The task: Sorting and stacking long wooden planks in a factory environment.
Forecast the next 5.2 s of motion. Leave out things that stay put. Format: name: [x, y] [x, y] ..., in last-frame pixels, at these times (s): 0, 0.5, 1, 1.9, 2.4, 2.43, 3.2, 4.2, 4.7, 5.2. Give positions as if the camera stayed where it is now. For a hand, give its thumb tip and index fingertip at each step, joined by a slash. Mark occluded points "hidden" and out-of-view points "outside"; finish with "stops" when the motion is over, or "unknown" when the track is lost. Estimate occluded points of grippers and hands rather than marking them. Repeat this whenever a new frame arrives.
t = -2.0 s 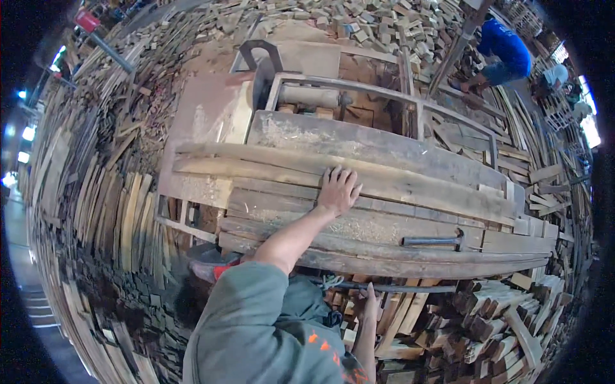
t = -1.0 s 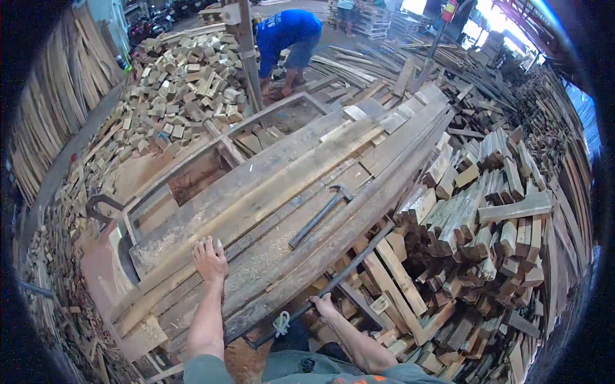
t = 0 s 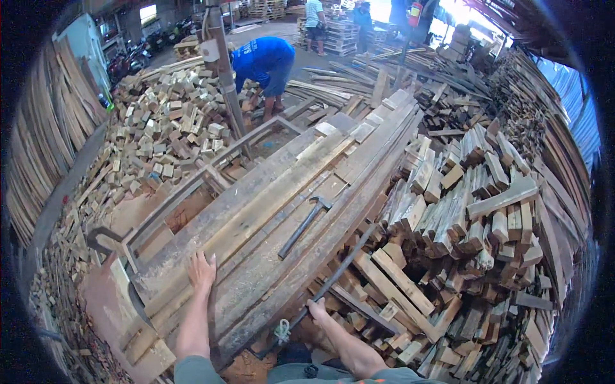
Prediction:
long pale split plank: [261, 209] [255, 190] [161, 115] hidden hidden hidden hidden hidden hidden hidden
wooden sliding saw table: [274, 221] [283, 227] [269, 248] [215, 245] stops
left hand: [215, 258]/[202, 252] [214, 255]/[208, 252] [158, 239]/[148, 257] [301, 23]/[312, 61] [103, 241]/[105, 221] [106, 278]/[107, 262] [95, 381]/[106, 379] [90, 341]/[75, 305] [96, 347]/[86, 325] [75, 345]/[64, 314]
right hand: [306, 301]/[313, 299] [314, 308]/[321, 309] [295, 358]/[305, 351] outside outside outside [207, 358]/[216, 360] outside/[199, 383] outside/[183, 379] [174, 378]/[180, 370]

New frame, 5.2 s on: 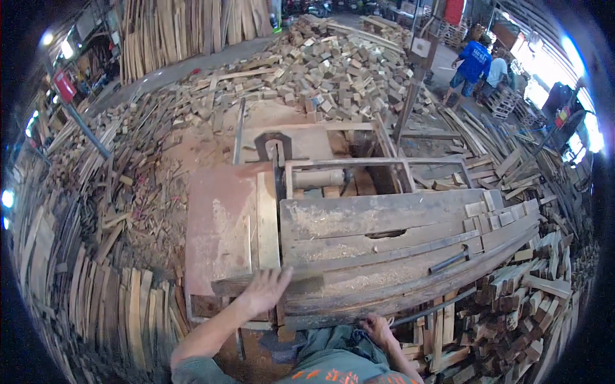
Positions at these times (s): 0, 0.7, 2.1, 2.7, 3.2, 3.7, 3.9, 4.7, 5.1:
long narrow grey-brown plank: hidden hidden outside outside outside [446, 370] [439, 354] hidden hidden
left hand: [281, 292]/[282, 265] [379, 200]/[370, 177] [436, 350]/[440, 342] outside [443, 344]/[463, 340] [450, 349]/[466, 347] [444, 349]/[462, 345] outside/[472, 371] [491, 370]/[504, 364]
right hand: [361, 325]/[363, 321] [369, 327]/[372, 323] outside [416, 348]/[412, 342] outside outside outside unknown

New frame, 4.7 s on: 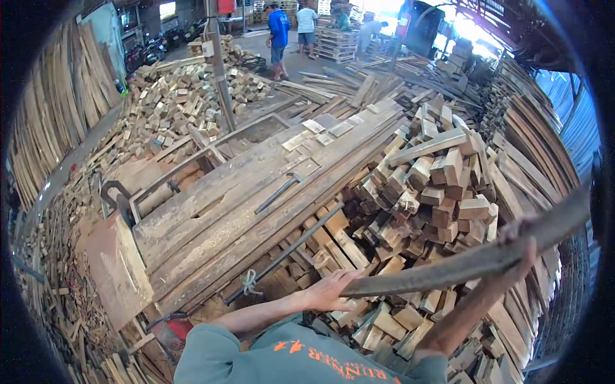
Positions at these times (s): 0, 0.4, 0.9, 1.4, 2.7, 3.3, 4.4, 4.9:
long narrow grey-brown plank: [476, 263] [316, 129] [219, 203] [246, 188] [223, 208] [227, 206] [209, 218] [202, 222]
wooden sliding saw table: [255, 206] [255, 206] [255, 206] [255, 206] [255, 206] [255, 206] [255, 206] [226, 221]
left hand: [354, 302]/[362, 270] [282, 249]/[278, 230] [174, 208]/[166, 198] [188, 216]/[184, 223] [216, 205]/[210, 212] [209, 210]/[203, 218] [215, 217]/[202, 211] [213, 215]/[203, 211]
right hand: [529, 246]/[531, 218] [311, 172]/[323, 95] [198, 212]/[174, 194] [266, 267]/[258, 248] [315, 290]/[319, 280] [327, 303]/[333, 297] [308, 279]/[311, 272] [284, 269]/[285, 271]

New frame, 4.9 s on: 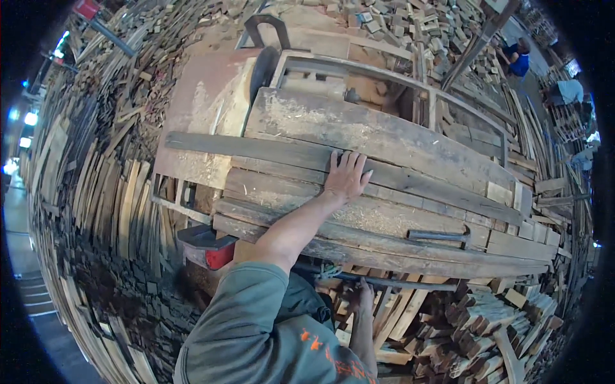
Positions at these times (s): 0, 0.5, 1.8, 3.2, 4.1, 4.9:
long narrow grey-brown plank: [351, 168] [358, 167] [366, 184] [549, 308] hidden hidden
short grey wood offcut: hidden hidden hidden hidden [191, 272] [199, 178]
wooden sliding saw table: [375, 197] [382, 201] [382, 207] [387, 223] stops
left hand: [370, 176]/[364, 157] [370, 176]/[362, 159] [362, 194]/[358, 176] [517, 341]/[534, 304] [282, 349]/[271, 335] [199, 191]/[193, 172]
right hand: [363, 279]/[362, 280] [360, 264]/[357, 262] [354, 281]/[349, 280] [497, 333]/[492, 325] [319, 318]/[316, 313] [323, 318]/[327, 311]

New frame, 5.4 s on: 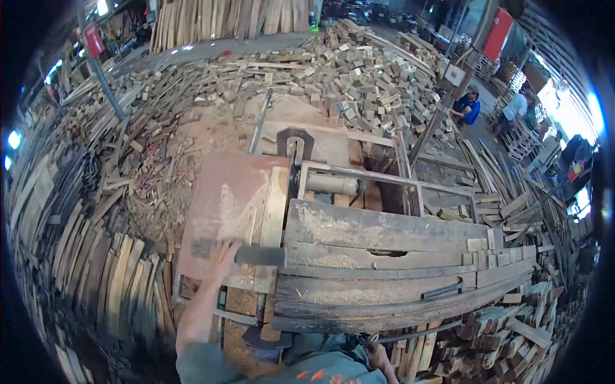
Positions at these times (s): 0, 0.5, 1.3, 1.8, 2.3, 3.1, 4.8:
left hand: [242, 266]/[242, 246] [220, 118]/[211, 99] [391, 310]/[396, 288] [362, 375]/[370, 369] [380, 357]/[377, 353] outside outside
right hand: [363, 350]/[366, 348] [368, 345]/[368, 343] [362, 366]/[359, 364] outside outside unknown

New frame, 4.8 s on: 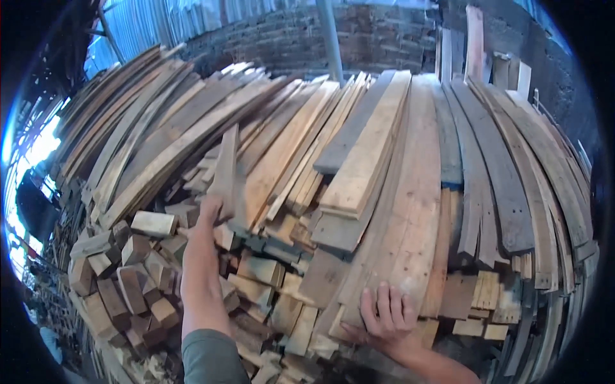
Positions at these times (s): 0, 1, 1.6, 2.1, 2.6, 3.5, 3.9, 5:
long light tan plank: [226, 171] [260, 193] [253, 271] outside outside hidden hidden outside
left hand: [234, 210]/[233, 211] [242, 236]/[241, 236] [245, 319]/[245, 320] outside unknown
right hand: [355, 320]/[378, 294] [352, 313]/[374, 281] [351, 308]/[371, 281] [295, 365]/[304, 337] [268, 336]/[254, 338] outside unknown

